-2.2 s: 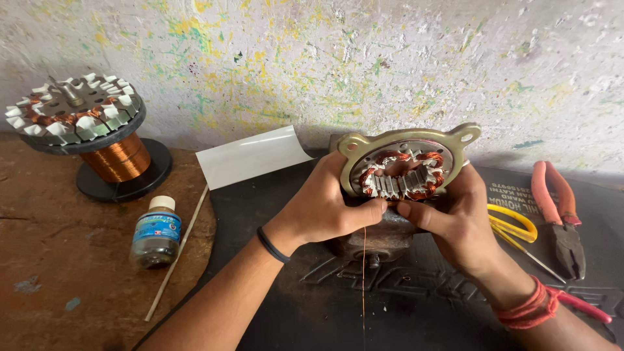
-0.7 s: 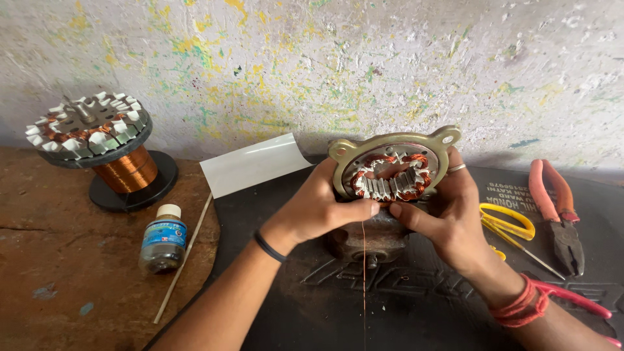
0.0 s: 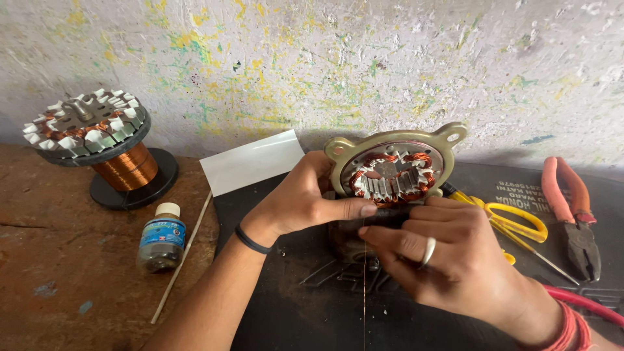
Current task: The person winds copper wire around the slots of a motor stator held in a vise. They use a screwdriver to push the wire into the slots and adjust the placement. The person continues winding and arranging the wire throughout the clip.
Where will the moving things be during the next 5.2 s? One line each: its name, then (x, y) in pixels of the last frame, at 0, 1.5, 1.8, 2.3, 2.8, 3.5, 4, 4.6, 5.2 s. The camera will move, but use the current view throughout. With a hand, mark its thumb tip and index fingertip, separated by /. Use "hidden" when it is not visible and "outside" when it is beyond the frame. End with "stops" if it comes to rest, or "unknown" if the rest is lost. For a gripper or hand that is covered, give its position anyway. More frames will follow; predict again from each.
motor stator with brass-coloured flange: (393, 169) (401, 165) (401, 165) (400, 164) (401, 163) (398, 166) (400, 166) (406, 165) (411, 165)
left hand: (371, 212)/(377, 184) (379, 206)/(384, 178) (377, 203)/(387, 173) (378, 205)/(385, 178) (380, 203)/(382, 160) (378, 201)/(381, 164) (379, 204)/(383, 161) (392, 209)/(401, 175) (401, 210)/(408, 175)
right hand: (379, 251)/(370, 235) (444, 223)/(451, 227) (396, 247)/(394, 226) (479, 209)/(487, 209) (470, 243)/(400, 231) (454, 208)/(447, 193) (448, 225)/(447, 214) (425, 196)/(427, 180) (466, 209)/(460, 181)

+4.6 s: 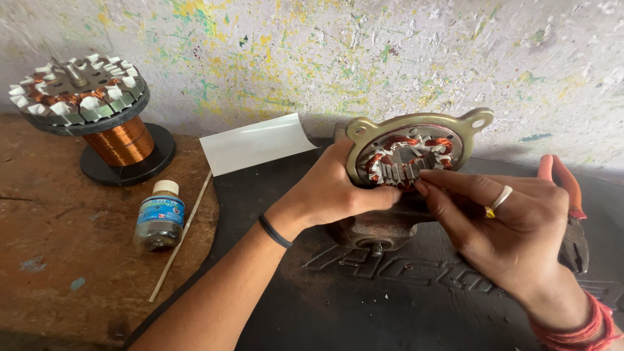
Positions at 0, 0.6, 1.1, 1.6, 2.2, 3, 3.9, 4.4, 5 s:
thin copper wire strand: hidden hidden hidden hidden (360, 283) (399, 287) (402, 287) (404, 288) (392, 290)
left hand: (395, 198)/(405, 165) (404, 198)/(412, 165) (403, 203)/(408, 159) (334, 158)/(382, 132) (329, 152)/(379, 134) (335, 150)/(375, 131) (338, 153)/(373, 137) (336, 147)/(370, 145) (337, 147)/(365, 148)
right hand: (429, 186)/(433, 170) (467, 200)/(464, 173) (439, 213)/(449, 219) (395, 201)/(407, 212) (397, 191)/(409, 181) (402, 200)/(405, 184) (409, 190)/(419, 178) (403, 180)/(416, 169) (399, 193)/(406, 182)

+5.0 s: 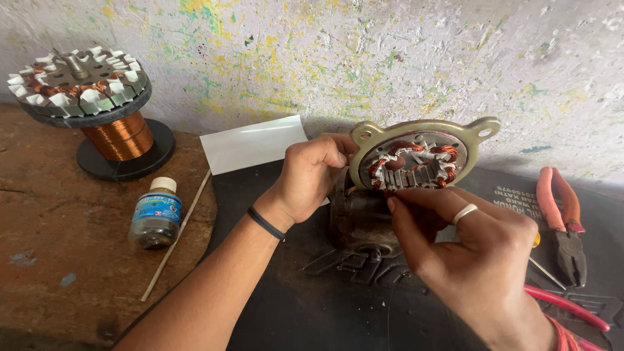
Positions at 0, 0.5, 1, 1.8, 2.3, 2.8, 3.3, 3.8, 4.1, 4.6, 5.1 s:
motor stator with brass-coloured flange: (415, 159) (416, 158) (419, 162) (416, 162) (414, 164) (413, 163) (411, 158) (412, 160) (415, 164) (414, 164) (394, 164)
thin copper wire strand: (390, 297) (393, 297) hidden hidden (379, 270) (382, 270) (376, 271) (377, 271) (377, 272) (370, 273) (361, 268)
left hand: (338, 150)/(367, 153) (341, 155)/(363, 157) (340, 162)/(365, 152) (399, 208)/(398, 162) (393, 191)/(400, 164) (400, 203)/(394, 163) (400, 194)/(394, 151) (394, 206)/(392, 163) (392, 201)/(391, 164) (391, 202)/(392, 166) (384, 195)/(347, 143)
right hand: (400, 199)/(408, 188) (391, 201)/(398, 191) (373, 230)/(373, 216) (480, 192)/(517, 161) (402, 203)/(406, 163) (407, 200)/(401, 165) (409, 206)/(407, 158) (402, 198)/(401, 155) (412, 209)/(399, 166) (407, 203)/(401, 172) (388, 202)/(383, 176)

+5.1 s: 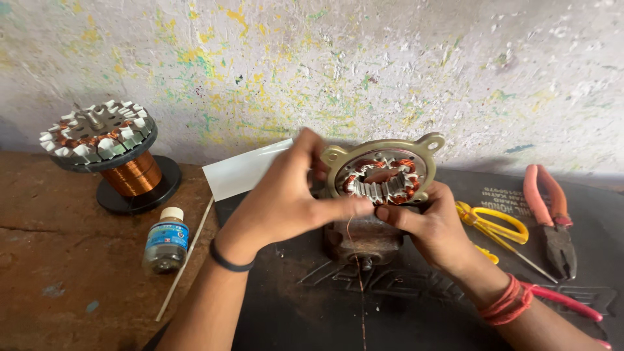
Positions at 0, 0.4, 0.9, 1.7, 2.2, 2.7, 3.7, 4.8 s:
motor stator with brass-coloured flange: (381, 175) (379, 169) (378, 168) (394, 170) (398, 169) (390, 173) (393, 175) (397, 179)
yellow-handled screwdriver: (489, 231) (489, 231) (489, 231) (489, 231) (489, 231) (489, 231) hidden (474, 85)
thin copper wire strand: (360, 277) (355, 288) (339, 289) (342, 295) (340, 293) (335, 291) (341, 291) (342, 291)
left hand: (370, 206)/(333, 161) (359, 223)/(336, 238) (357, 245)/(322, 251) (375, 209)/(360, 159) (379, 208)/(372, 167) (373, 210)/(371, 179) (378, 213)/(375, 182) (381, 218)/(378, 181)
right hand: (382, 211)/(376, 187) (380, 207)/(374, 184) (380, 206)/(373, 186) (393, 210)/(384, 178) (396, 211)/(390, 183) (388, 213)/(382, 184) (441, 215)/(419, 177) (484, 101)/(474, 89)

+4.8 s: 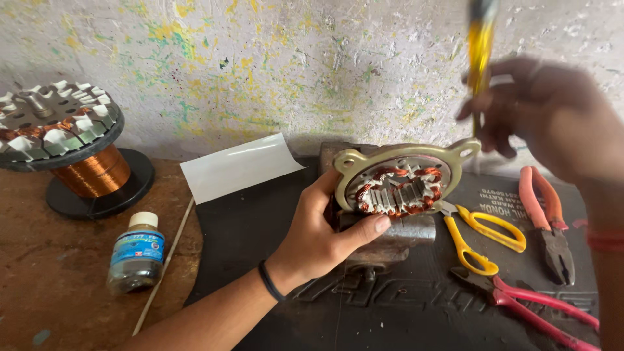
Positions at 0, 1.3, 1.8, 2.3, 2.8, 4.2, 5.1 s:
yellow-handled screwdriver: (478, 83) (377, 91) (374, 112) (391, 92) (380, 101) (375, 129) (375, 132)
thin copper wire strand: (341, 304) (350, 295) (347, 292) (339, 299) stops
left hand: (383, 224)/(378, 183) (385, 225)/(378, 189) (385, 224)/(379, 189) (385, 223)/(379, 199) (384, 224)/(379, 193) (386, 222)/(383, 192) (391, 222)/(385, 189)
right hand: (487, 101)/(476, 87) (380, 131)/(368, 96) (376, 146)/(365, 133) (389, 126)/(382, 102) (375, 136)/(373, 116) (376, 148)/(369, 142) (376, 148)/(369, 142)

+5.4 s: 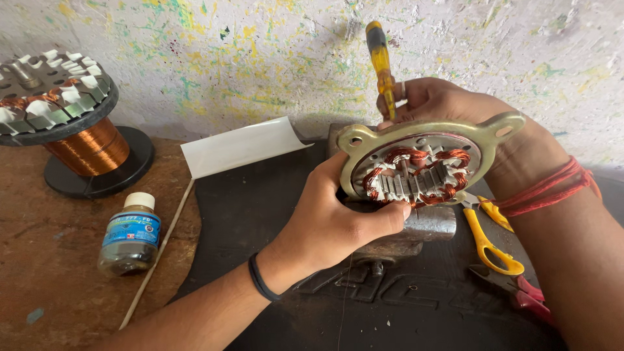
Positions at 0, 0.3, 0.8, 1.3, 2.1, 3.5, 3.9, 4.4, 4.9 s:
motor stator with brass-coloured flange: (417, 166) (417, 165) (417, 165) (416, 162) (425, 159) (416, 147) (417, 151) (420, 155) (414, 153)
yellow-handled screwdriver: (390, 103) (396, 97) (389, 107) (393, 99) hidden (426, 328) (415, 317) outside (447, 340)
thin copper wire strand: (344, 292) (345, 294) (347, 291) (347, 291) (350, 298) (339, 326) (340, 322) (341, 315) (338, 320)
left hand: (405, 214)/(400, 172) (407, 211)/(402, 168) (408, 212)/(405, 165) (403, 208)/(396, 162) (406, 211)/(403, 156) (394, 199)/(390, 155) (393, 200)/(388, 146) (399, 209)/(387, 168) (393, 205)/(386, 160)
right hand: (386, 124)/(388, 117) (386, 117)/(389, 111) (392, 133)/(386, 126) (390, 128)/(389, 111) (558, 171)/(576, 151) (391, 255)/(397, 255) (383, 234)/(395, 250) (389, 262)/(400, 275) (403, 259)/(418, 271)

